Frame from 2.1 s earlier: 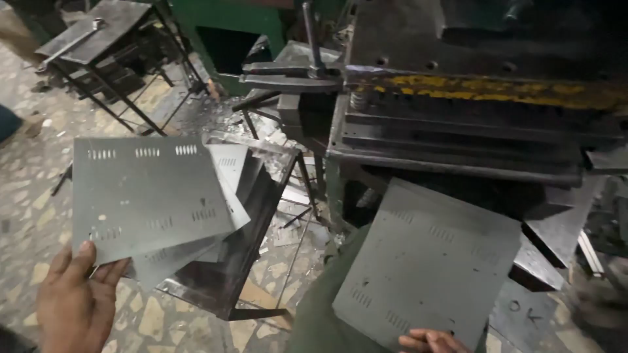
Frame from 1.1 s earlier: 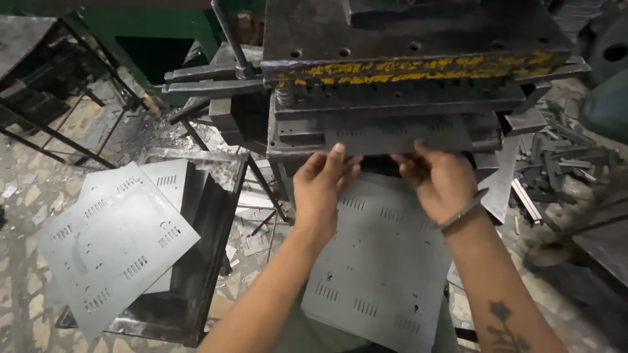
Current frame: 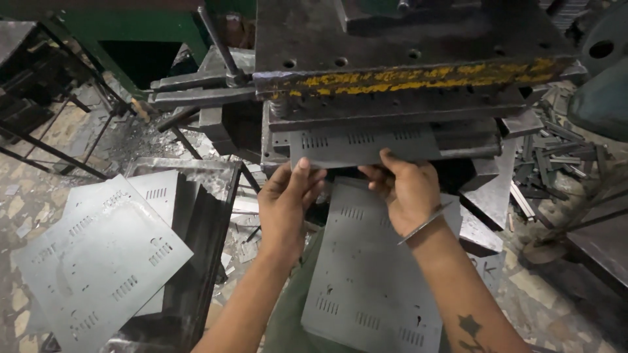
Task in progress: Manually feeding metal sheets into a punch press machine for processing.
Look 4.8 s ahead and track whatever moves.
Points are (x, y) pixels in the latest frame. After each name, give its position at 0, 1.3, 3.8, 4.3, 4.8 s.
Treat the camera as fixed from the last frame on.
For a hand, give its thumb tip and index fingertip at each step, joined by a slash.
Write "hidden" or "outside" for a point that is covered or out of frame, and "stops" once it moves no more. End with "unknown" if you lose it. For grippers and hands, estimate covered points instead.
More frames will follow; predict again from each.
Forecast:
gray slotted metal sheet: (363, 143) (364, 139) (373, 276) stops
gray slotted metal sheet: (103, 263) (103, 263) (83, 284) (228, 217) (387, 163)
left hand: (305, 160)/(309, 161) (304, 158)/(308, 158) (13, 347)/(42, 349) (154, 268)/(178, 268) (317, 177)/(323, 176)

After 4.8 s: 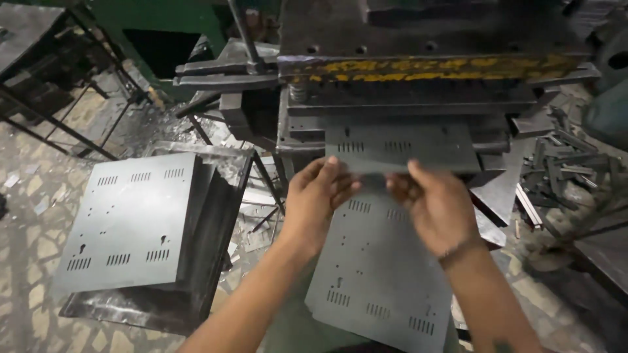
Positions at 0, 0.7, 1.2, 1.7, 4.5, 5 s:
gray slotted metal sheet: (400, 142) (429, 128) (377, 132) (379, 131) (408, 265) (408, 265)
gray slotted metal sheet: (129, 221) (129, 221) (129, 221) (129, 221) (123, 237) (182, 237)
left hand: (330, 158)/(336, 159) (362, 146)/(363, 149) (312, 147)/(319, 149) (314, 145)/(319, 147) (90, 258)/(46, 265) unknown
right hand: (416, 161)/(406, 174) (459, 141)/(463, 142) (408, 142)/(411, 147) (411, 141)/(419, 151) (481, 312)/(452, 302) (466, 323)/(443, 317)

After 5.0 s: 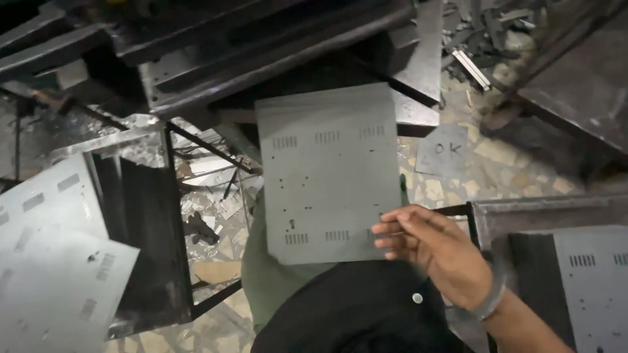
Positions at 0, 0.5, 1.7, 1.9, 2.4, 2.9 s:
gray slotted metal sheet: (106, 253) (188, 216) (304, 31) (287, 43) (260, 52) (265, 57)
right hand: (406, 217)/(386, 220) (320, 301)/(303, 269) (341, 35)/(333, 34) (316, 43)/(319, 51) (286, 52)/(301, 59) (289, 50)/(299, 56)

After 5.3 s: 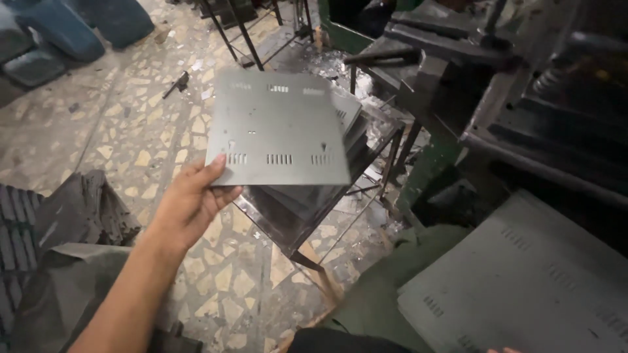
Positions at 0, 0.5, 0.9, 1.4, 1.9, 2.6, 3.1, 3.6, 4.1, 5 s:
gray slotted metal sheet: (278, 127) (274, 160) (274, 145) (484, 186) outside outside outside outside outside (542, 329)
left hand: (222, 159)/(228, 162) (223, 184)/(225, 190) (200, 157)/(207, 159) (363, 190)/(376, 188) (586, 187)/(570, 184) (612, 184)/(610, 190) (537, 162)/(537, 166) (548, 161)/(546, 164) (553, 154)/(534, 154) (418, 244)/(415, 229)

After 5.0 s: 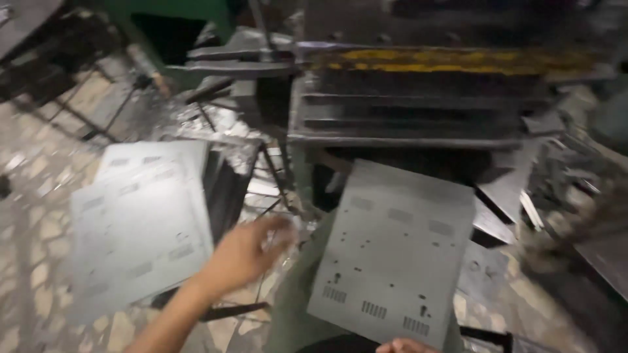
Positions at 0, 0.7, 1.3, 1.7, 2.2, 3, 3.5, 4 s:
gray slotted metal sheet: (135, 237) (65, 266) (375, 198) (423, 131) (444, 127) (395, 126) (396, 132) (401, 160)
left hand: (286, 245)/(282, 232) outside (301, 209)/(308, 199) (354, 150)/(361, 153) (375, 136)/(383, 142) (326, 142)/(331, 145) (329, 138)/(335, 141) (336, 205)/(340, 203)
right hand: (408, 344)/(399, 337) (394, 317)/(377, 322) (410, 302)/(404, 284) (457, 157)/(455, 167) (475, 132)/(471, 136) (423, 136)/(422, 142) (426, 133)/(424, 139) (433, 206)/(420, 213)

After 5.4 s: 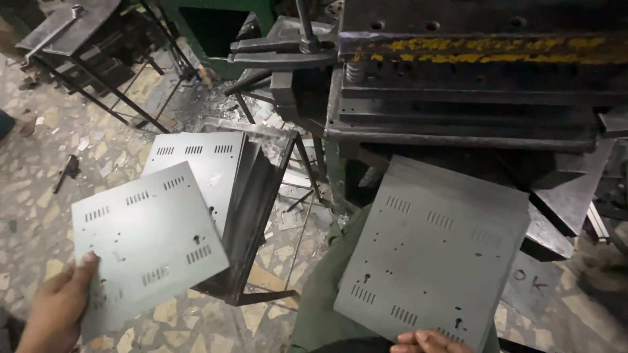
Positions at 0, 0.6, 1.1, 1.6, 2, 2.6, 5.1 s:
gray slotted metal sheet: (147, 240) (430, 228) (511, 125) (523, 124) (473, 119) (455, 121) (434, 246)
gray slotted metal sheet: (199, 162) (199, 162) (199, 162) (199, 162) (199, 162) (199, 162) (174, 183)
left hand: (87, 259)/(83, 275) (351, 198)/(359, 204) (431, 134)/(420, 140) (445, 131)/(429, 135) (396, 130)/(388, 134) (382, 130)/(389, 132) (107, 247)/(127, 252)

